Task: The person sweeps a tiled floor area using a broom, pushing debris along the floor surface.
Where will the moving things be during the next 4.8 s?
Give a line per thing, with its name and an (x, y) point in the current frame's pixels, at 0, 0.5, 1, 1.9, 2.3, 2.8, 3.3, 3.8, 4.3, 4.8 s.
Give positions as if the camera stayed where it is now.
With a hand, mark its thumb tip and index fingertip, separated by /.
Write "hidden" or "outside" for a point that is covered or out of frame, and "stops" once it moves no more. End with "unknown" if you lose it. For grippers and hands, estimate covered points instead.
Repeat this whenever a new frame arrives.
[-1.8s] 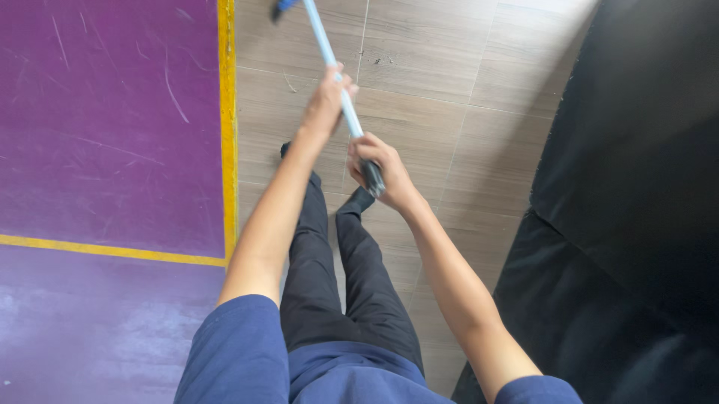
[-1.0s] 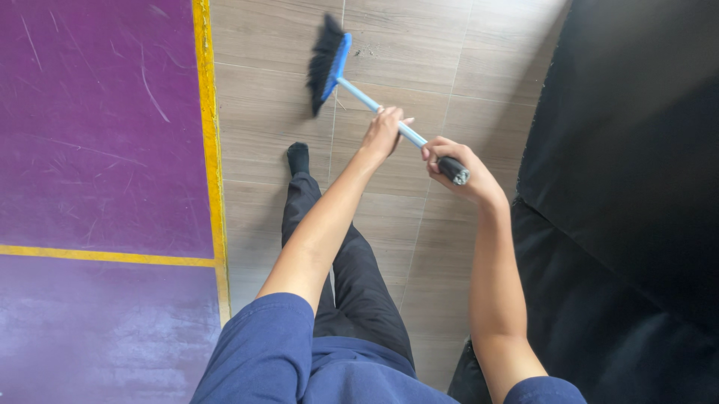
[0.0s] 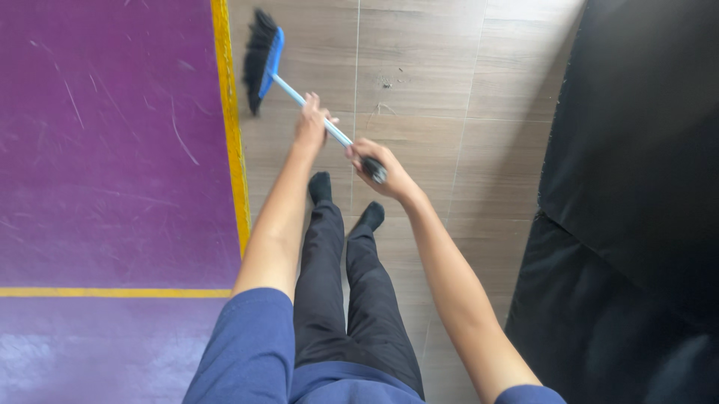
blue broom with black bristles: (299, 99) (384, 134) (378, 61) (457, 140) (442, 181) (460, 184) (436, 215) (460, 200) (529, 63) (523, 102)
left hand: (337, 120)/(329, 117) (415, 165)/(406, 163) (378, 103)/(386, 94) (458, 162)/(447, 158) (438, 205)/(432, 200) (458, 199)/(452, 195) (425, 234)/(424, 226) (445, 209)/(447, 196) (514, 108)/(512, 104) (488, 160)/(488, 148)
right hand: (356, 167)/(358, 161) (434, 219)/(446, 217) (388, 149)/(400, 152) (465, 232)/(476, 238) (443, 266)/(452, 270) (460, 269)/(471, 277) (419, 297)/(428, 301) (450, 287)/(454, 286) (545, 168)/(554, 146) (501, 142)/(499, 143)

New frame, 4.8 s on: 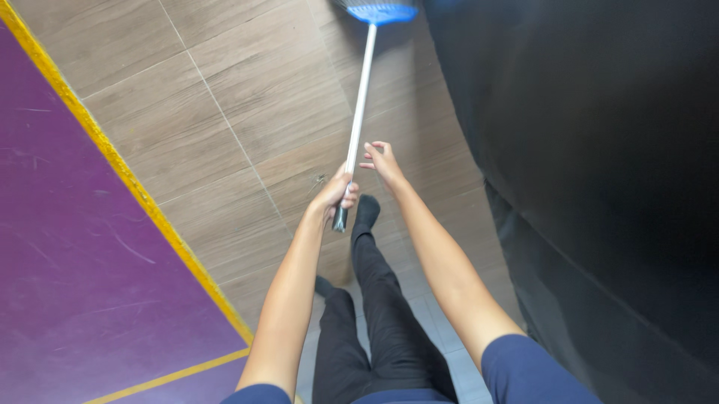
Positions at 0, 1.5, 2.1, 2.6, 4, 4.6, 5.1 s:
blue broom with black bristles: (361, 103) (383, 174) (398, 174) (371, 196) (329, 253) (333, 245) (338, 308)
left hand: (351, 175)/(353, 160) (355, 244)/(358, 226) (366, 249)/(366, 229) (348, 274)/(345, 245) (309, 347)/(304, 312) (327, 317)/(321, 291) (340, 392)/(329, 364)
right hand: (368, 146)/(375, 143) (372, 191)/(384, 178) (382, 196)/(395, 184) (351, 220)/(369, 204) (317, 266)/(325, 256) (331, 264)/(346, 248) (336, 320)/(335, 321)

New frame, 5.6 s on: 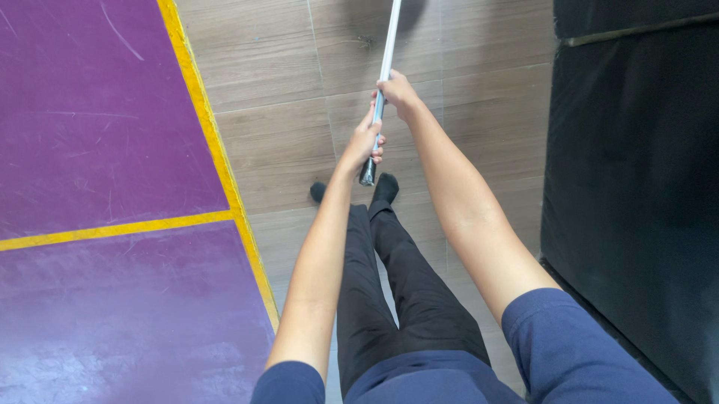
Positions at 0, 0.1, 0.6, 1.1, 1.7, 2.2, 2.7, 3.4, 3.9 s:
blue broom with black bristles: (389, 50) (380, 57) (358, 144) (418, 78) (350, 188) (340, 87) (343, 148) (232, 52) (162, 32)
left hand: (379, 122)/(371, 102) (375, 133)/(368, 114) (364, 244)/(347, 213) (404, 157)/(396, 126) (342, 295)/(336, 266) (345, 168)/(335, 146) (346, 235)/(344, 218) (262, 86)/(263, 70) (223, 66)/(221, 61)
right hand: (379, 83)/(377, 80) (372, 96)/(369, 99) (355, 183)/(359, 183) (407, 105)/(407, 98) (342, 235)/(344, 217) (345, 120)/(350, 105) (347, 193)/(355, 173) (249, 90)/(246, 79) (163, 138)/(171, 130)

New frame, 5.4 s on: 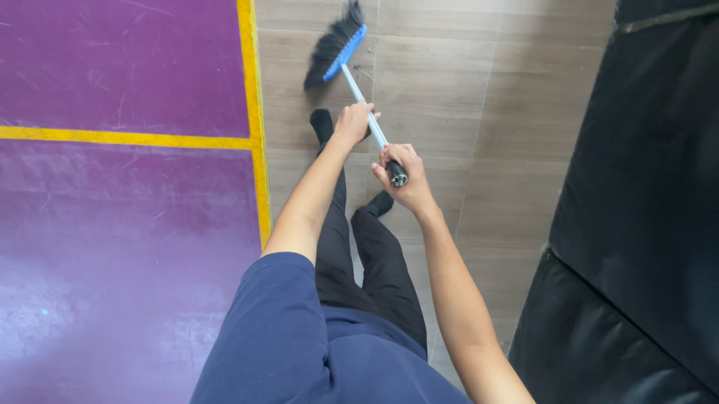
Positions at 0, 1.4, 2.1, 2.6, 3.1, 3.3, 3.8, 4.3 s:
blue broom with black bristles: (358, 97) (427, 114) (436, 177) (425, 130) (409, 193) (365, 165) (289, 156) (298, 191)
left hand: (378, 115)/(370, 115) (424, 136)/(419, 131) (442, 190)/(436, 186) (422, 156)/(417, 148) (416, 209)/(412, 202) (378, 177)/(373, 172) (303, 161)/(302, 156) (321, 197)/(317, 194)
right hand: (374, 168)/(386, 166) (431, 221)/(441, 226) (437, 251)/(446, 252) (416, 214)/(421, 212) (394, 270)/(398, 272) (336, 255)/(354, 258) (289, 218)/(293, 215) (299, 284)/(308, 285)

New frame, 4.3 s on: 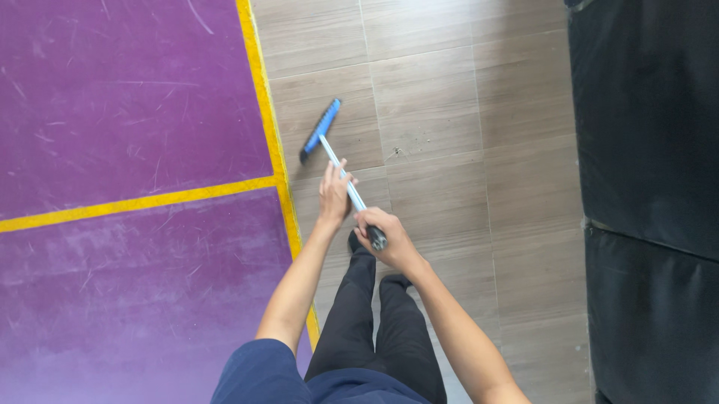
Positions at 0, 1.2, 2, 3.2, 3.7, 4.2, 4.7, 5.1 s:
blue broom with black bristles: (336, 164) (310, 143) (453, 210) (512, 228) (482, 211) (494, 278) (529, 230) (560, 83)
left hand: (355, 183)/(350, 183) (329, 156)/(323, 157) (463, 219)/(453, 219) (489, 240)/(495, 239) (471, 229)/(468, 223) (480, 271)/(479, 275) (504, 248)/(499, 253) (560, 129)/(545, 116)
right hand: (359, 235)/(368, 230) (336, 221)/(349, 214) (511, 270)/(519, 265) (561, 284)/(573, 288) (498, 281)/(502, 281) (515, 345)/(523, 346) (533, 323)/(541, 323) (603, 180)/(608, 163)

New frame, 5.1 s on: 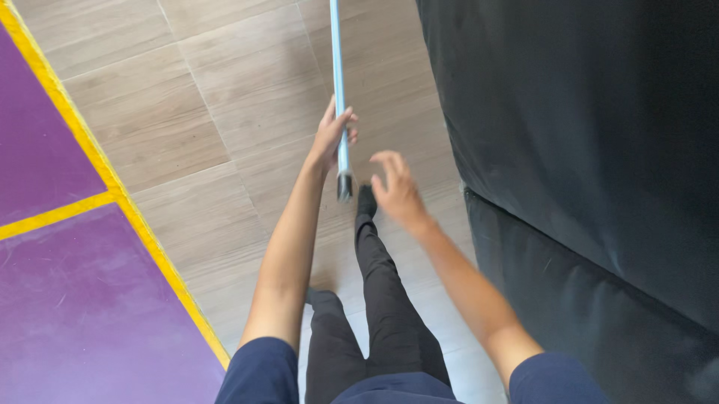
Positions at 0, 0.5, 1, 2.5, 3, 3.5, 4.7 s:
blue broom with black bristles: (337, 56) (360, 37) (369, 87) (373, 66) (381, 121) (383, 103) (395, 159)
left hand: (348, 115)/(338, 97) (360, 95)/(354, 84) (353, 166)/(348, 149) (373, 136)/(360, 124) (370, 195)/(362, 179) (374, 178)/(366, 161) (365, 232)/(362, 213)
right hand: (374, 180)/(374, 159) (374, 82)/(379, 88) (354, 119)/(357, 121) (364, 108)/(380, 87) (371, 150)/(382, 132) (374, 124)/(385, 110) (381, 177)/(393, 168)

